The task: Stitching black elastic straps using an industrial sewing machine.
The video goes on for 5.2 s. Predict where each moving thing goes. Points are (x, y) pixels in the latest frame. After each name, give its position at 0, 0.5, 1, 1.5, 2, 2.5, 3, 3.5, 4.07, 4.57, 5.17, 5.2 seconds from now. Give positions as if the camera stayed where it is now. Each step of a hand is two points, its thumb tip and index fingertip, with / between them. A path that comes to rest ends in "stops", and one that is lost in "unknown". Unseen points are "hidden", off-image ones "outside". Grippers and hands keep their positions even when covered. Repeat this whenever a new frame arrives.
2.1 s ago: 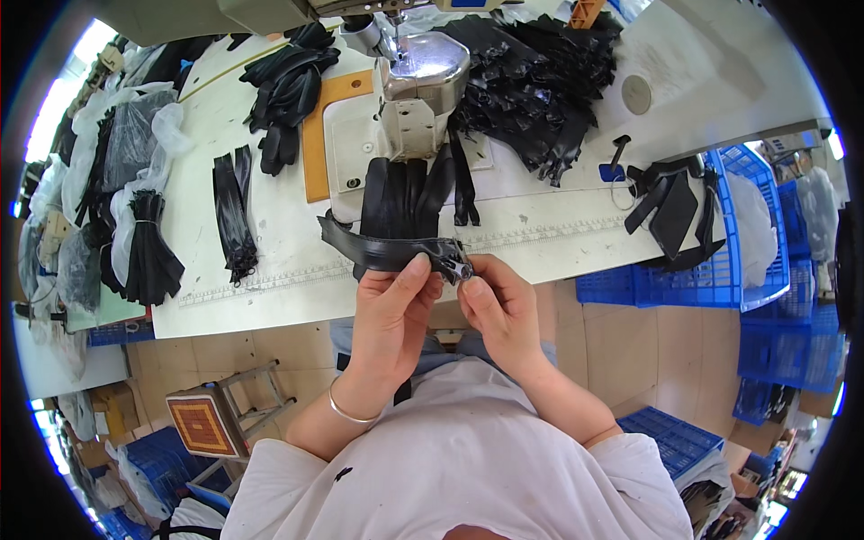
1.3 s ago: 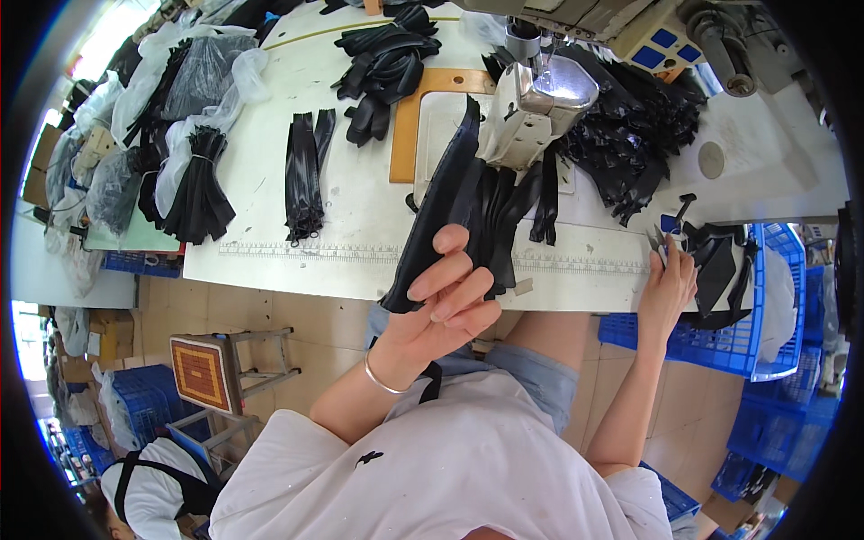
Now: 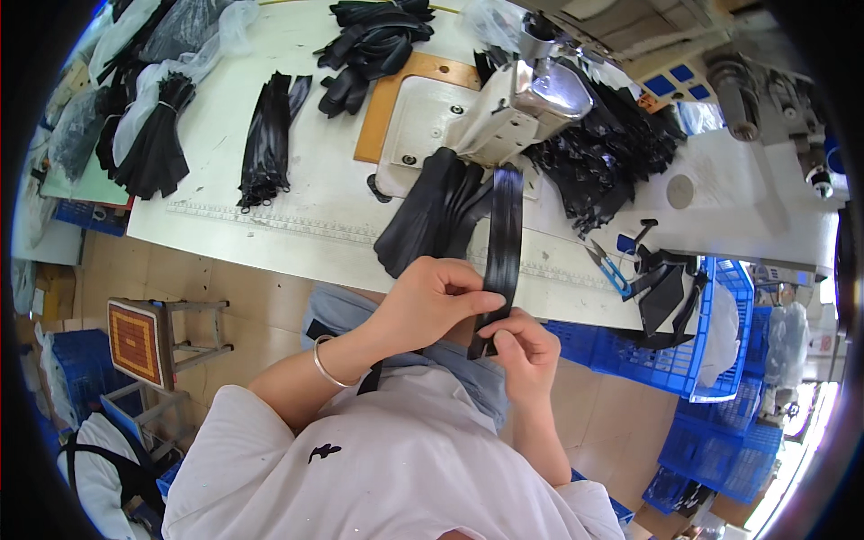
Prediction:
black zipper strip: (502, 256) (481, 222) (451, 176) (449, 184) (450, 176) (480, 149) (515, 166) (519, 159) (508, 159) (506, 160) (509, 152) (509, 153)
left hand: (492, 304)/(474, 314) (385, 237)/(379, 212) (434, 234)/(437, 241) (467, 227)/(448, 252) (469, 233)/(441, 253) (488, 137)/(475, 161) (524, 125)/(510, 142) (533, 108)/(516, 125) (512, 145)/(507, 148) (490, 211)/(481, 211) (502, 187)/(505, 191) (502, 187)/(505, 192)
right hand: (488, 339)/(484, 329) (495, 299)/(499, 271) (470, 259)/(474, 252) (481, 248)/(471, 253) (475, 255)/(465, 263) (491, 253)/(484, 259) (503, 276)/(500, 279) (501, 255)/(500, 259) (489, 242)/(490, 246) (496, 244)/(496, 248) (486, 256)/(492, 260) (485, 257)/(491, 260)

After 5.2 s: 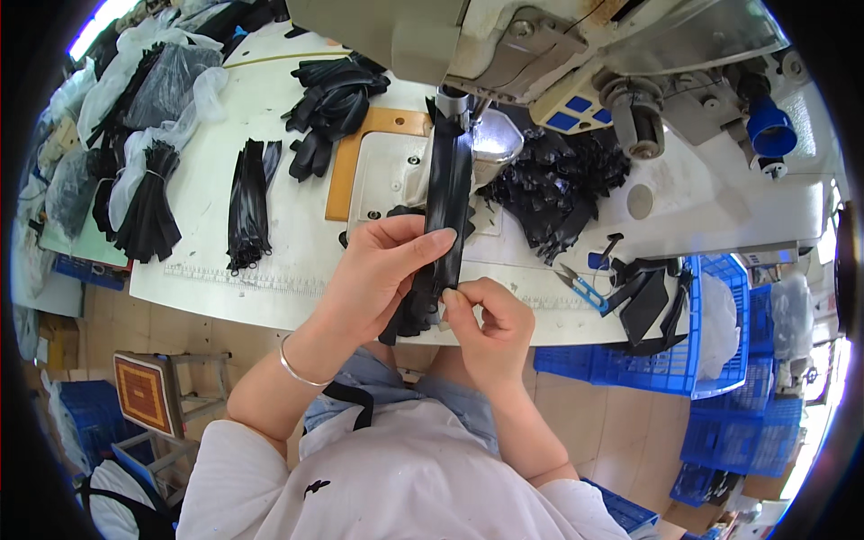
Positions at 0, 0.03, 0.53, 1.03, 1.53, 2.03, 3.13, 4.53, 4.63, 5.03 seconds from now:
black zipper strip: (448, 200) (448, 201) (449, 160) (449, 143) (432, 122) (321, 131) (253, 204) stops
black zipper strip: hidden hidden hidden hidden hidden hidden (471, 260) (405, 219) (400, 218) (409, 233)
left hand: (445, 233)/(451, 236) (446, 233)/(451, 236) (446, 176)/(455, 185) (442, 133)/(442, 138) (435, 101)/(433, 102) (305, 154)/(309, 155) (498, 287)/(519, 305) (394, 272)/(405, 277) (385, 265)/(400, 275) (423, 269)/(420, 286)
right hand: (444, 296)/(450, 298) (443, 296)/(450, 299) (453, 240)/(457, 246) (462, 175)/(464, 188) (476, 276)/(468, 285) (543, 242)/(548, 226) (494, 346)/(490, 340) (436, 276)/(436, 271) (426, 283)/(428, 281) (438, 283)/(436, 292)

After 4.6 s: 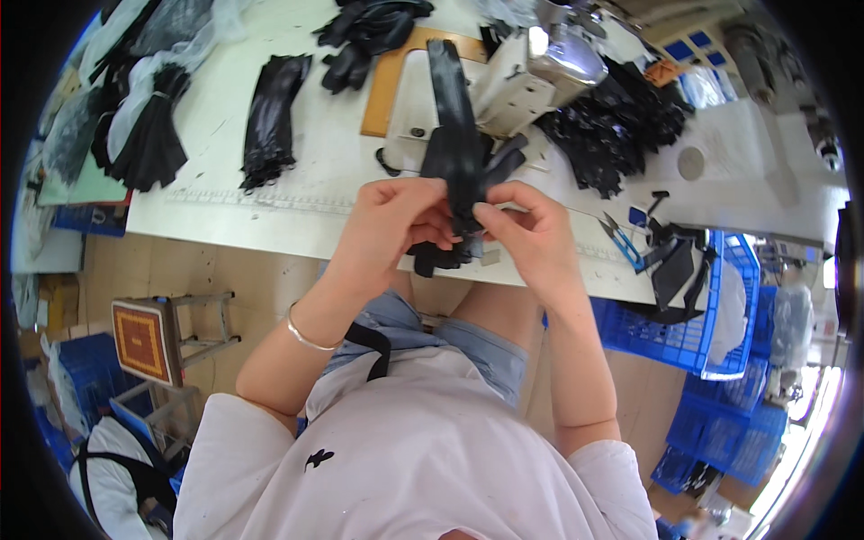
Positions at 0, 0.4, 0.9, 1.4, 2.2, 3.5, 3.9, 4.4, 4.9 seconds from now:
black zipper strip: (458, 135) (462, 151) (468, 147) (499, 124) (502, 129) (508, 116) (514, 103) (519, 77) (517, 53)
left hand: (438, 184)/(452, 198) (481, 193)/(473, 213) (489, 160)/(484, 175) (518, 76)/(507, 105) (536, 70)/(516, 90) (502, 153)/(505, 152) (508, 127)/(513, 134) (525, 60)/(516, 69) (520, 19)/(518, 25)
right hand: (479, 210)/(479, 209) (495, 211)/(488, 223) (495, 212)/(486, 223) (513, 223)/(512, 226) (505, 220)/(502, 225) (507, 208)/(515, 212) (517, 186)/(522, 193) (535, 113)/(532, 126) (528, 167)/(518, 174)

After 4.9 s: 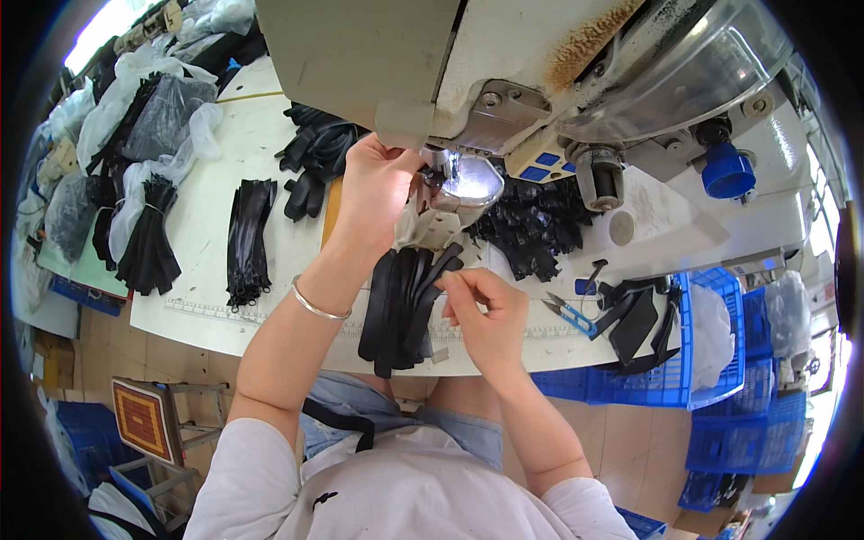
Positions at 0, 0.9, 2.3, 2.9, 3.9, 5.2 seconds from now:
black zipper strip: (432, 174) (254, 229) (248, 242) (248, 242) (248, 242) hidden
black zipper strip: hidden hidden (517, 327) (536, 332) (494, 337) (385, 257)
left hand: (424, 148)/(420, 156) (252, 261)/(235, 251) (525, 364)/(516, 375) (509, 385)/(521, 377) (371, 329)/(352, 316) (401, 300)/(402, 302)
right hand: (448, 280)/(443, 286) (504, 180)/(508, 170) (603, 199)/(610, 185) (518, 395)/(510, 361) (490, 401)/(490, 387) (409, 323)/(410, 336)

